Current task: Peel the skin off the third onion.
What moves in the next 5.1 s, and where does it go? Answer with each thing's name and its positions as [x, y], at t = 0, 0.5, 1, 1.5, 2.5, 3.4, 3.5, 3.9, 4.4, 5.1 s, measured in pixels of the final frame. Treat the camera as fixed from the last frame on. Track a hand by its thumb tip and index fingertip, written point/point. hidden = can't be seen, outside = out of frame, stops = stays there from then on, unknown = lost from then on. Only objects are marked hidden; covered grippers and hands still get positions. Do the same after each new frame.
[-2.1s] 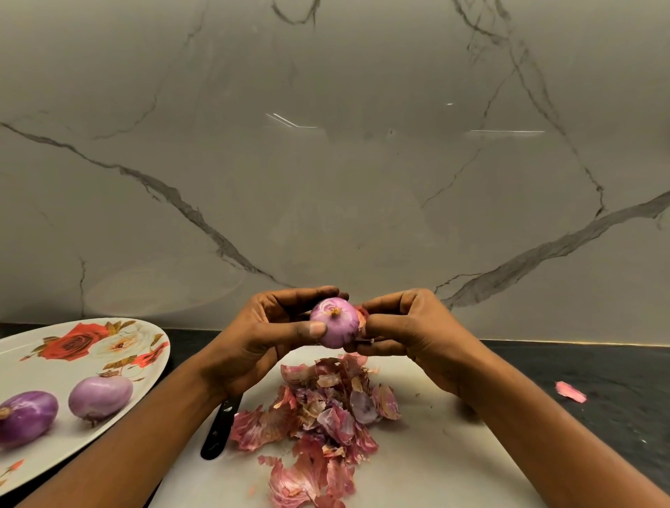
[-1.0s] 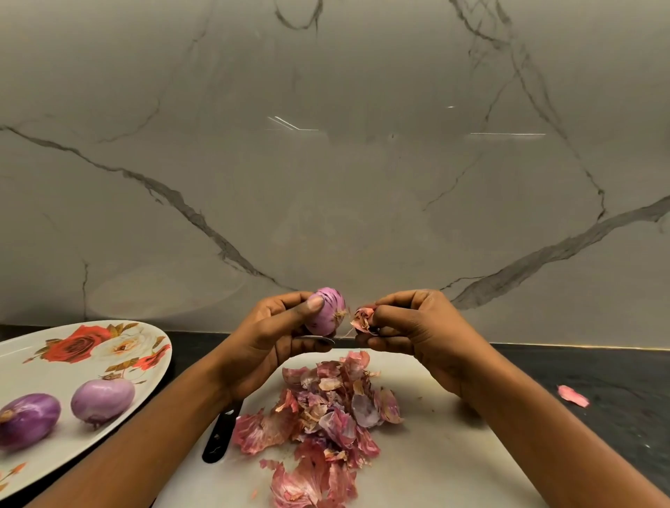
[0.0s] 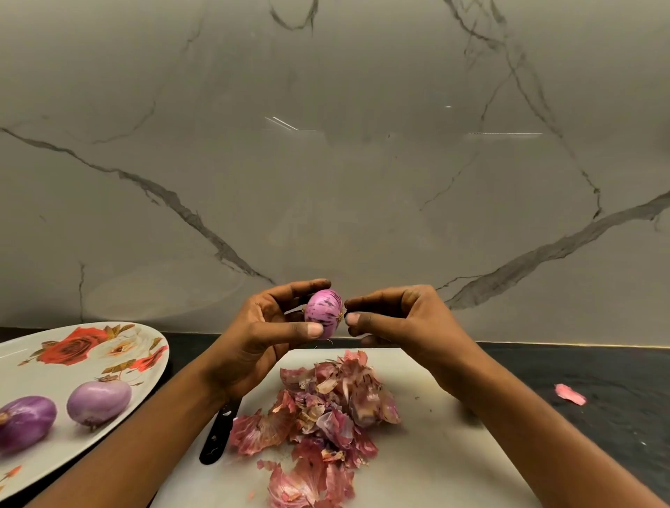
purple peeled onion: [323, 313] [328, 320] [321, 307] [326, 314] [326, 306] [325, 305] [320, 301] [315, 308] [323, 317] [336, 307]
left hand: [317, 334]/[328, 289] [325, 344]/[333, 293] [314, 317]/[328, 283] [324, 323]/[334, 289] [317, 294]/[337, 289] [313, 290]/[337, 283] [306, 284]/[331, 276] [300, 283]/[320, 296] [308, 284]/[334, 313] [329, 312]/[341, 290]
right hand: [354, 323]/[348, 306] [351, 319]/[343, 309] [359, 314]/[357, 312] [353, 317]/[347, 300] [356, 308]/[353, 300] [357, 305]/[354, 305] [365, 295]/[360, 313] [357, 320]/[351, 309] [336, 331]/[332, 286] [344, 320]/[342, 280]

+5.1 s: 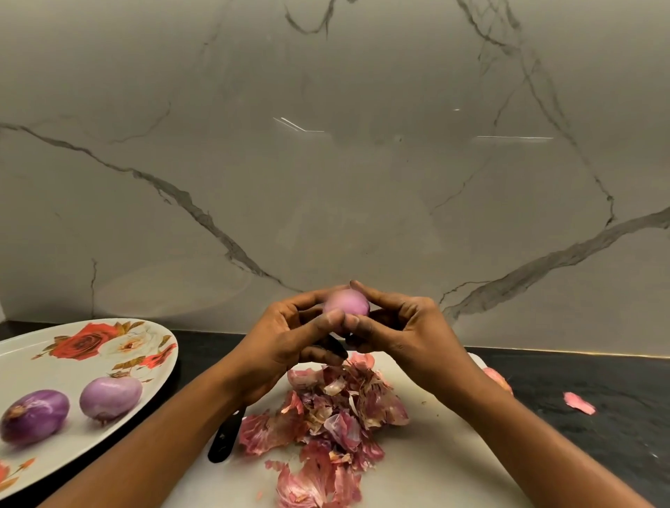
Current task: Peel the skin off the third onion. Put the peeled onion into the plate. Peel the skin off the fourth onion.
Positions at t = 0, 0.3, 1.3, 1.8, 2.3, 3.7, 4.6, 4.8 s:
purple peeled onion: [345, 310] [340, 312] [360, 308] [355, 320] [338, 319] [81, 370] [81, 378] [81, 378]
left hand: [339, 315]/[350, 292] [334, 309]/[339, 310] [345, 282]/[363, 319] [336, 299]/[361, 285] [320, 303]/[339, 311] [85, 372]/[93, 336] [308, 315]/[311, 310] [347, 308]/[349, 306]
right hand: [353, 323]/[351, 283] [355, 315]/[348, 274] [380, 283]/[354, 323] [372, 286]/[337, 320] [362, 300]/[331, 328] [350, 342]/[329, 348] [378, 304]/[362, 300] [390, 299]/[380, 293]

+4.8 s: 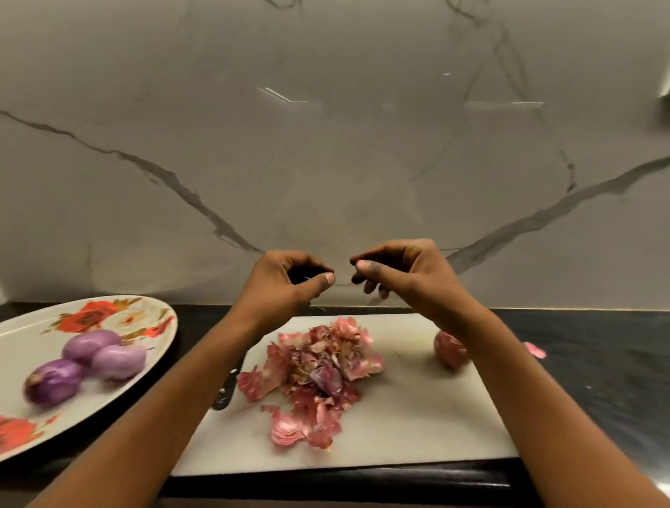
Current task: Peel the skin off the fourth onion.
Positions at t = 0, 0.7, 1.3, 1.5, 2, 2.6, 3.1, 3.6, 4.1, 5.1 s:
small onion with orange-pink skin: [452, 349] [441, 344] [341, 295] [337, 283] [335, 281] [331, 281] [328, 284] [324, 270] [330, 285] [329, 282]
left hand: [329, 276]/[331, 274] [334, 294]/[335, 292] [340, 320]/[340, 273] [335, 307]/[331, 264] [332, 296]/[333, 257] [334, 300]/[332, 261] [330, 295]/[331, 266] [320, 274]/[328, 256] [329, 297]/[332, 270] [325, 295]/[329, 267]
right hand: [366, 266]/[357, 261] [431, 353]/[424, 322] [338, 280]/[349, 282] [364, 266]/[349, 272] [352, 298]/[350, 266] [349, 295]/[347, 265] [353, 286]/[346, 278] [365, 278]/[357, 274] [355, 291]/[350, 277] [354, 294]/[354, 276]

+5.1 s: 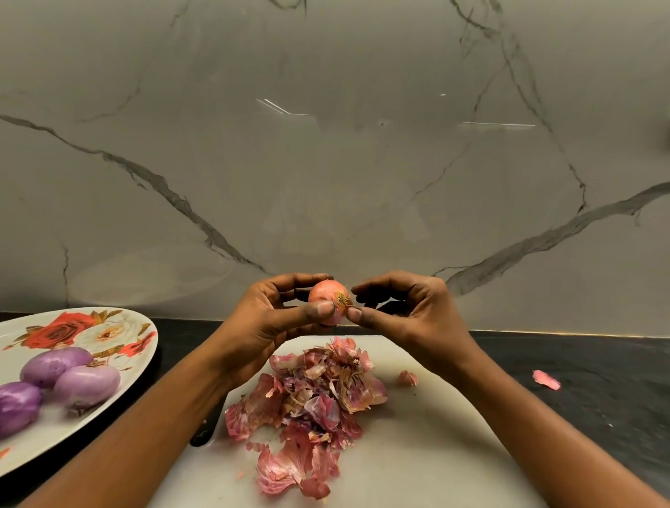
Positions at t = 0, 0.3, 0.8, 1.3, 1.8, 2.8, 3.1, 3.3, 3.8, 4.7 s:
small onion with orange-pink skin: [330, 302] [331, 306] [330, 305] [331, 311] [333, 310] [333, 300] [338, 310] [342, 314] [330, 300] [332, 299]
left hand: [324, 315]/[329, 283] [327, 318]/[331, 286] [333, 320]/[334, 285] [338, 319]/[336, 289] [332, 319]/[339, 290] [318, 296]/[330, 285] [322, 298]/[336, 302] [326, 302]/[342, 300] [315, 281]/[331, 295] [331, 317]/[338, 269]
right hand: [356, 315]/[355, 295] [356, 309]/[350, 300] [353, 313]/[349, 286] [350, 305]/[346, 306] [356, 316]/[351, 286] [355, 317]/[354, 292] [358, 313]/[348, 283] [365, 300]/[354, 288] [366, 306]/[363, 298] [353, 308]/[343, 293]

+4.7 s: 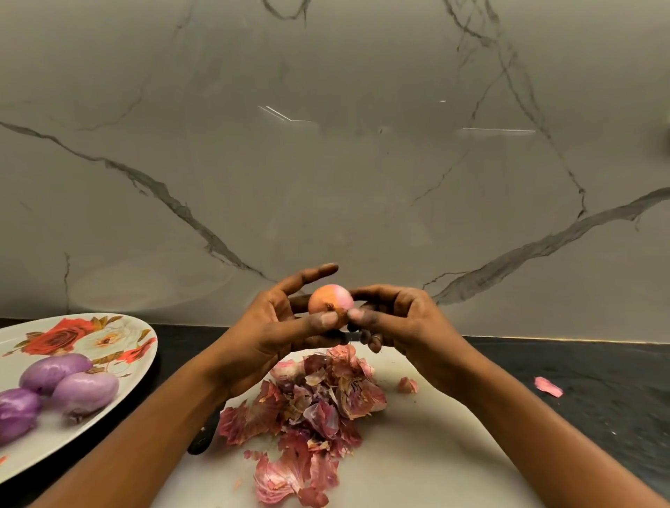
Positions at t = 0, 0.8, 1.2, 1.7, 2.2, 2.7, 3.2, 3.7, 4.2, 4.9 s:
small onion with orange-pink skin: [331, 305] [326, 312] [327, 309] [321, 296] [327, 308] [317, 288] [332, 308] [340, 326] [337, 328] [340, 336]
left hand: [330, 324]/[337, 275] [336, 337]/[332, 292] [331, 328]/[338, 291] [323, 317]/[328, 276] [333, 331]/[334, 286] [317, 294]/[325, 269] [327, 329]/[338, 286] [332, 331]/[348, 302] [334, 320]/[352, 291] [335, 332]/[355, 303]
right hand: [352, 314]/[342, 298] [350, 315]/[342, 328] [359, 300]/[352, 319] [369, 304]/[369, 319] [354, 314]/[352, 316] [373, 289]/[366, 301] [357, 309]/[354, 283] [361, 311]/[354, 299] [358, 320]/[352, 303] [361, 318]/[350, 309]

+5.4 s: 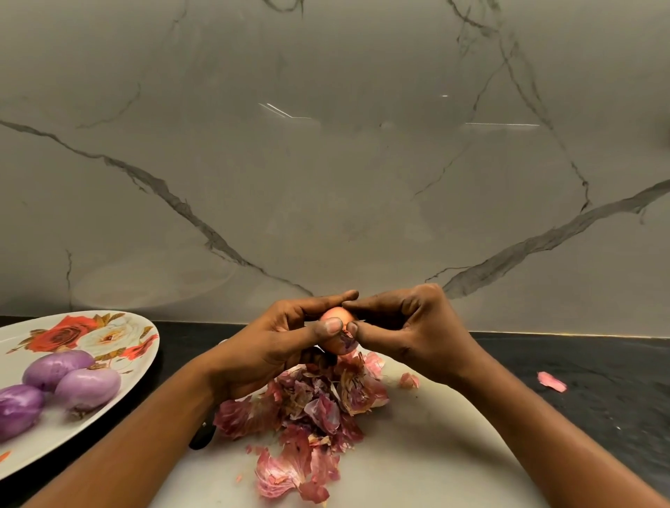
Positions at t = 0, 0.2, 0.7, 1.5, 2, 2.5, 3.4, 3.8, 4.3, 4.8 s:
small onion with orange-pink skin: [338, 330] [343, 336] [340, 335] [335, 321] [333, 309] [330, 312] [335, 311] [338, 316] [333, 302] [333, 301]
left hand: [335, 326]/[356, 297] [337, 334]/[358, 305] [337, 328]/[359, 305] [330, 315]/[350, 290] [326, 309]/[341, 281] [331, 317]/[338, 286] [326, 315]/[339, 286] [326, 319]/[344, 292] [323, 306]/[332, 280] [322, 310]/[331, 283]
right hand: [354, 328]/[348, 300] [362, 317]/[350, 308] [351, 330]/[345, 306] [356, 317]/[347, 292] [369, 295]/[363, 285] [356, 307]/[347, 290] [353, 316]/[352, 277] [362, 314]/[355, 289] [353, 322]/[354, 282] [361, 303]/[356, 297]

